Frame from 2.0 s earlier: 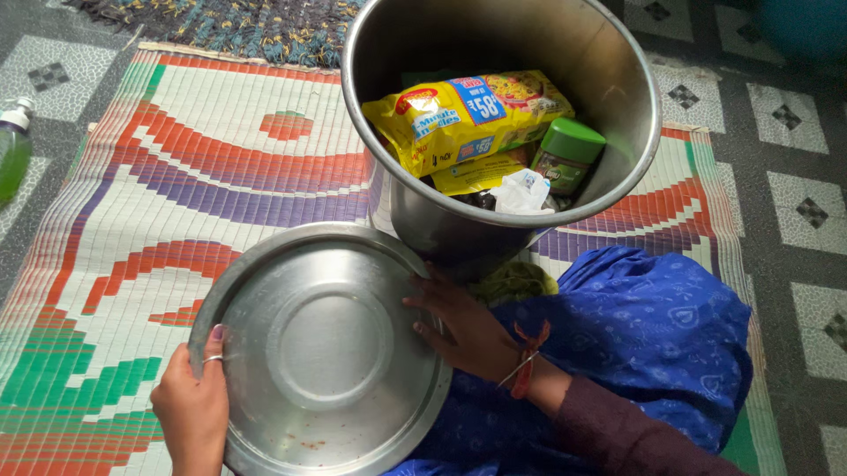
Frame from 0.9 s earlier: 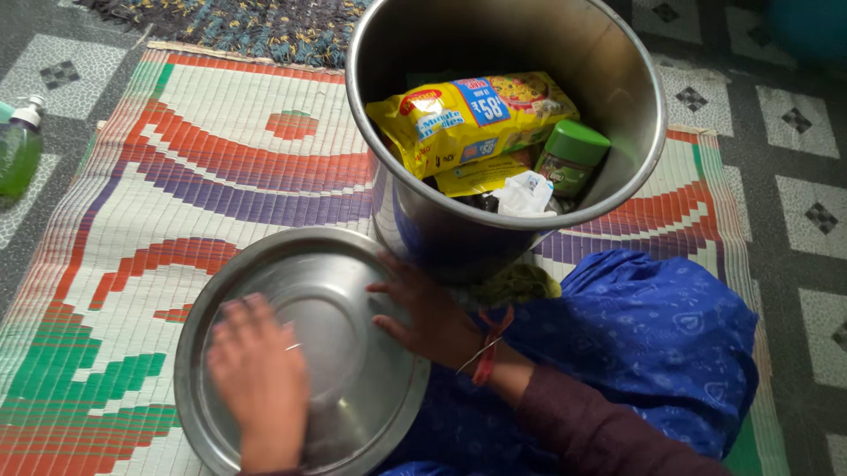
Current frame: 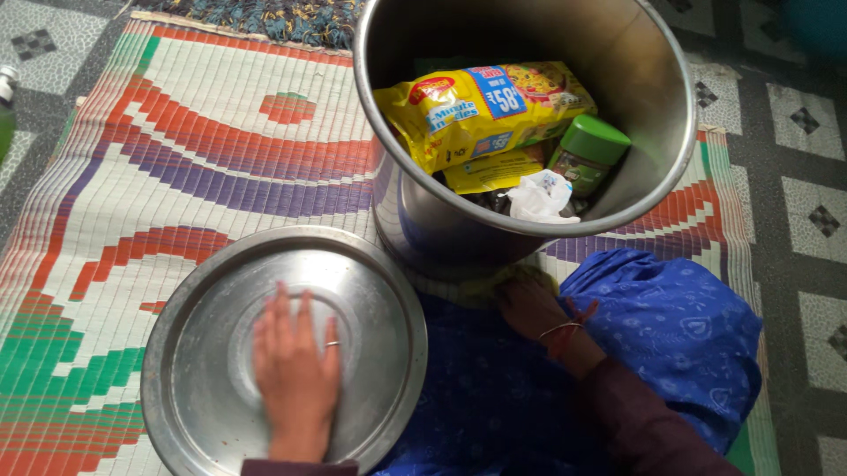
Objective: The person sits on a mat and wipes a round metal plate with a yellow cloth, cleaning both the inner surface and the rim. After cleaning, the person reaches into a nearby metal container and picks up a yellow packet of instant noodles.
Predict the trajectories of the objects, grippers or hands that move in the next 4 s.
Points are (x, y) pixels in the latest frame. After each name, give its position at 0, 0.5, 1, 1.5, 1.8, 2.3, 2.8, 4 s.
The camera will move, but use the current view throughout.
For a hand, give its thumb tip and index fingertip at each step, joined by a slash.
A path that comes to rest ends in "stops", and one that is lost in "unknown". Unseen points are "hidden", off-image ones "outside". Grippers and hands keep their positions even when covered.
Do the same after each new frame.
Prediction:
round steel plate: (285, 353) (310, 357) (325, 358) (335, 354) stops
yellow-green cloth: (516, 282) (322, 317) (282, 292) (246, 392) (219, 335) (325, 280) (236, 362) (345, 303)
left hand: (329, 321)/(302, 292) (202, 312)/(185, 330) (204, 334)/(209, 349) (207, 338)/(216, 353) (202, 339)/(212, 356) (201, 338)/(212, 363) (202, 322)/(216, 336) (199, 339)/(215, 360)
right hand: (492, 295)/(499, 296) (369, 335)/(359, 301) (319, 312)/(297, 269) (301, 449)/(273, 413) (261, 366)/(229, 324) (328, 298)/(334, 253) (280, 408)/(237, 370) (355, 327)/(362, 276)

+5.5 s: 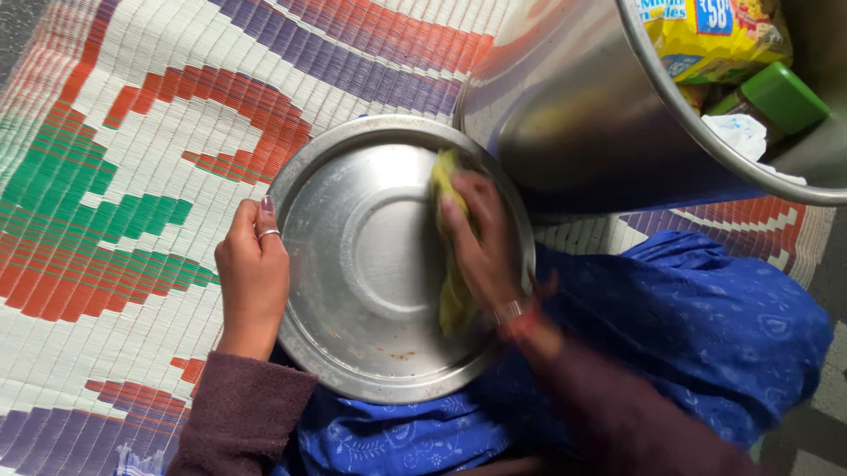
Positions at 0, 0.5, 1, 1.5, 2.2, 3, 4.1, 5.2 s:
round steel plate: (401, 258) (403, 258) (405, 256) (398, 248) (403, 249) (406, 252) (410, 254) (364, 292)
yellow-green cloth: (453, 231) (315, 275) (318, 273) (325, 194) (319, 270) (277, 173) (346, 165) (347, 168)
left hand: (268, 205)/(271, 227) (276, 197)/(277, 217) (265, 204)/(275, 219) (261, 207)/(269, 230) (257, 217)/(268, 238) (251, 220)/(268, 231) (276, 245)/(271, 229) (249, 243)/(239, 228)
right hand: (442, 209)/(441, 186) (349, 336)/(300, 300) (336, 339)/(299, 290) (319, 256)/(304, 195) (330, 334)/(300, 279) (292, 229)/(254, 167) (241, 221)/(276, 215) (208, 198)/(242, 199)

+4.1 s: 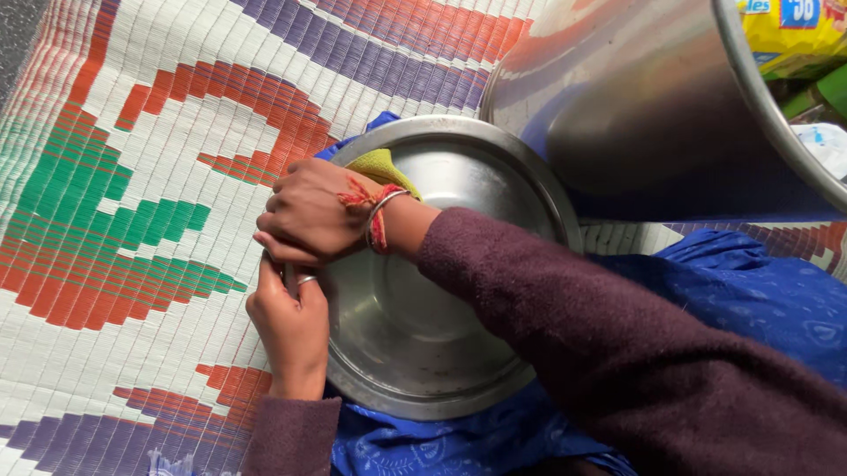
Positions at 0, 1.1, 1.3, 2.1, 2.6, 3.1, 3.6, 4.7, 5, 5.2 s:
round steel plate: (438, 267) (391, 308) (398, 311) (435, 300) (430, 308) (388, 322) (409, 313) (435, 300) (422, 293) (388, 302)
yellow-green cloth: (371, 173) (374, 180) (388, 182) (388, 209) (440, 158) (423, 178) (420, 179) (459, 184) (470, 186) (468, 155)
left hand: (299, 259)/(294, 242) (273, 260)/(262, 245) (289, 276)/(278, 273) (321, 301)/(306, 279) (320, 304)/(316, 298) (302, 266)/(301, 260) (303, 288)/(307, 291) (332, 293)/(338, 293) (327, 282)/(305, 285) (304, 272)/(297, 279)
right hand: (264, 237)/(298, 228) (230, 218)/(265, 215) (262, 207)/(291, 210) (268, 269)/(307, 261) (425, 137)/(431, 156) (279, 191)/(297, 191) (346, 152)/(363, 155) (416, 129)/(427, 140) (432, 112)/(438, 129) (339, 122)/(352, 132)

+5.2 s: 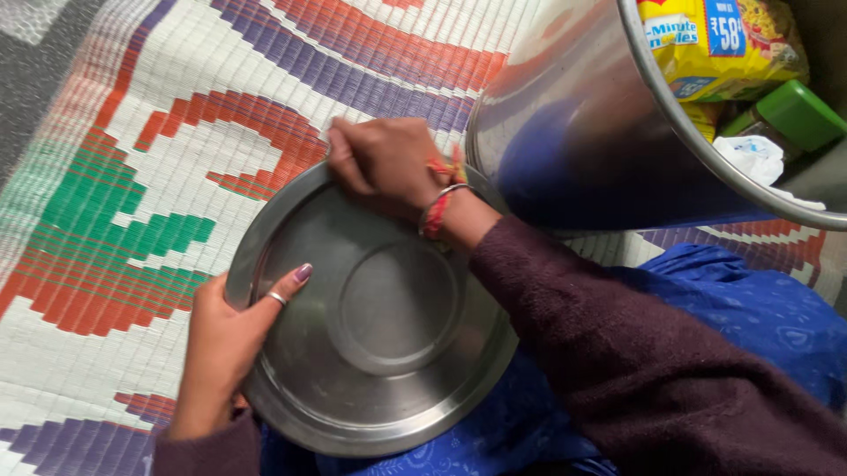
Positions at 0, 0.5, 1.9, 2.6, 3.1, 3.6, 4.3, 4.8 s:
round steel plate: (377, 307) (382, 311) (422, 315) (402, 311) (412, 317) (429, 314) (385, 298) (407, 312)
yellow-green cloth: (447, 169) (399, 173) (460, 181) (422, 177) (412, 195) (403, 211) (457, 166) (389, 198)
left hand: (299, 277)/(292, 285) (291, 271)/(288, 273) (326, 295)/(333, 313) (312, 276)/(304, 286) (315, 294)/(313, 295) (324, 296)/(323, 288) (307, 276)/(296, 278) (314, 301)/(309, 297)
right hand: (332, 140)/(344, 149) (261, 208)/(282, 200) (441, 160)/(454, 176) (294, 211)/(313, 210) (441, 164)/(446, 181) (296, 254)/(317, 246) (336, 141)/(351, 153) (263, 249)/(299, 237)

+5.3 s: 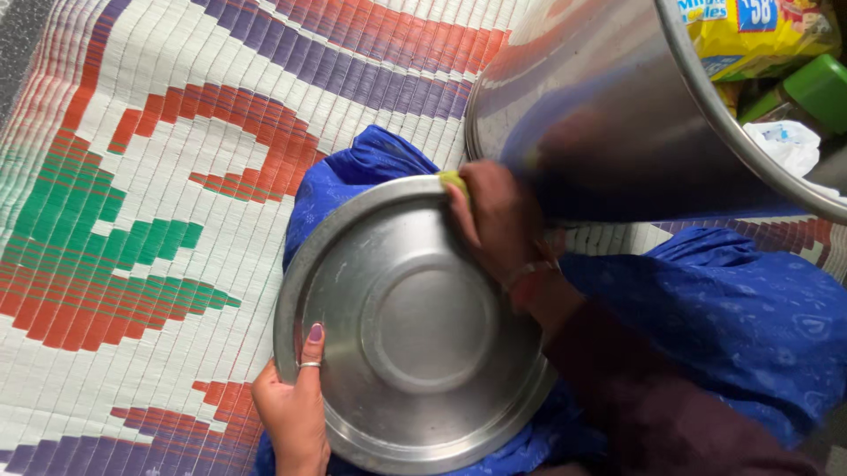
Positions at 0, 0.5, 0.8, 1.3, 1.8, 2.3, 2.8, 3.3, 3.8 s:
round steel plate: (418, 324) (418, 316) (416, 308) (418, 304) (413, 296) (413, 293) (414, 287) (415, 285) (423, 281)
yellow-green cloth: (457, 186) (376, 339) (345, 233) (500, 327) (360, 202) (471, 326) (411, 188) (367, 312) (353, 201)
left hand: (316, 332)/(314, 328) (267, 332)/(298, 357) (284, 318)/(300, 363) (281, 323)/(305, 370) (276, 319)/(302, 366) (278, 319)/(313, 355) (279, 326)/(314, 346) (286, 332)/(321, 342) (296, 351)/(331, 383)
right hand: (448, 187)/(461, 174) (393, 421)/(362, 372) (359, 309)/(330, 255) (477, 361)/(475, 311) (346, 275)/(338, 222) (467, 369)/(462, 347) (387, 226)/(395, 184) (371, 372)/(352, 345) (260, 288)/(266, 259)

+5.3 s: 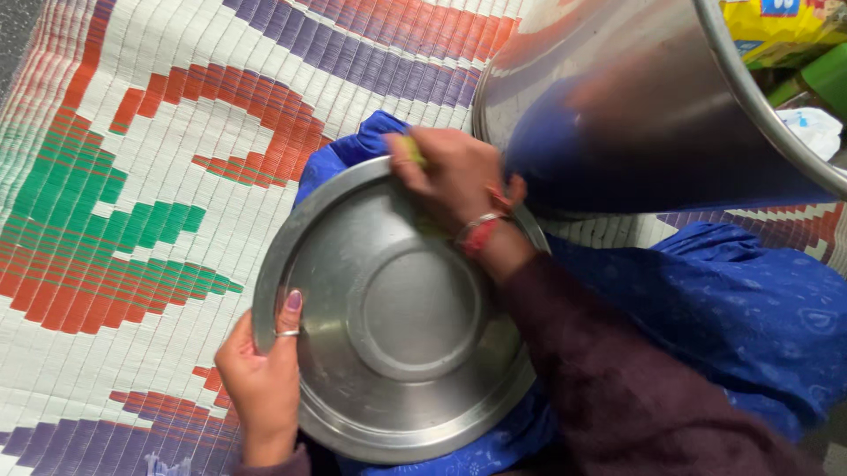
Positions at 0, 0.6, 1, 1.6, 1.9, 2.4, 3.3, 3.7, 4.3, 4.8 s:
round steel plate: (404, 311) (399, 319) (416, 312) (411, 304) (407, 299) (410, 260) (370, 282) (429, 294) (394, 283) (403, 314)
yellow-green cloth: (417, 165) (355, 219) (386, 177) (532, 278) (541, 283) (606, 215) (686, 93) (404, 323) (478, 209) (482, 245)
left hand: (296, 300)/(295, 299) (289, 253)/(278, 232) (302, 282)/(296, 281) (290, 330)/(289, 331) (281, 326)/(235, 301) (436, 425)/(369, 333) (107, 46)/(166, 247) (216, 234)/(192, 321) (197, 194)/(190, 298) (248, 229)/(255, 276)
right hand: (391, 143)/(419, 160) (285, 203)/(322, 190) (352, 169)/(386, 168) (517, 215)/(523, 199) (529, 228)/(530, 220) (594, 181)/(547, 185) (671, 168)/outside (127, 210)/(249, 177) (454, 65)/(446, 107) (419, 154)/(441, 144)

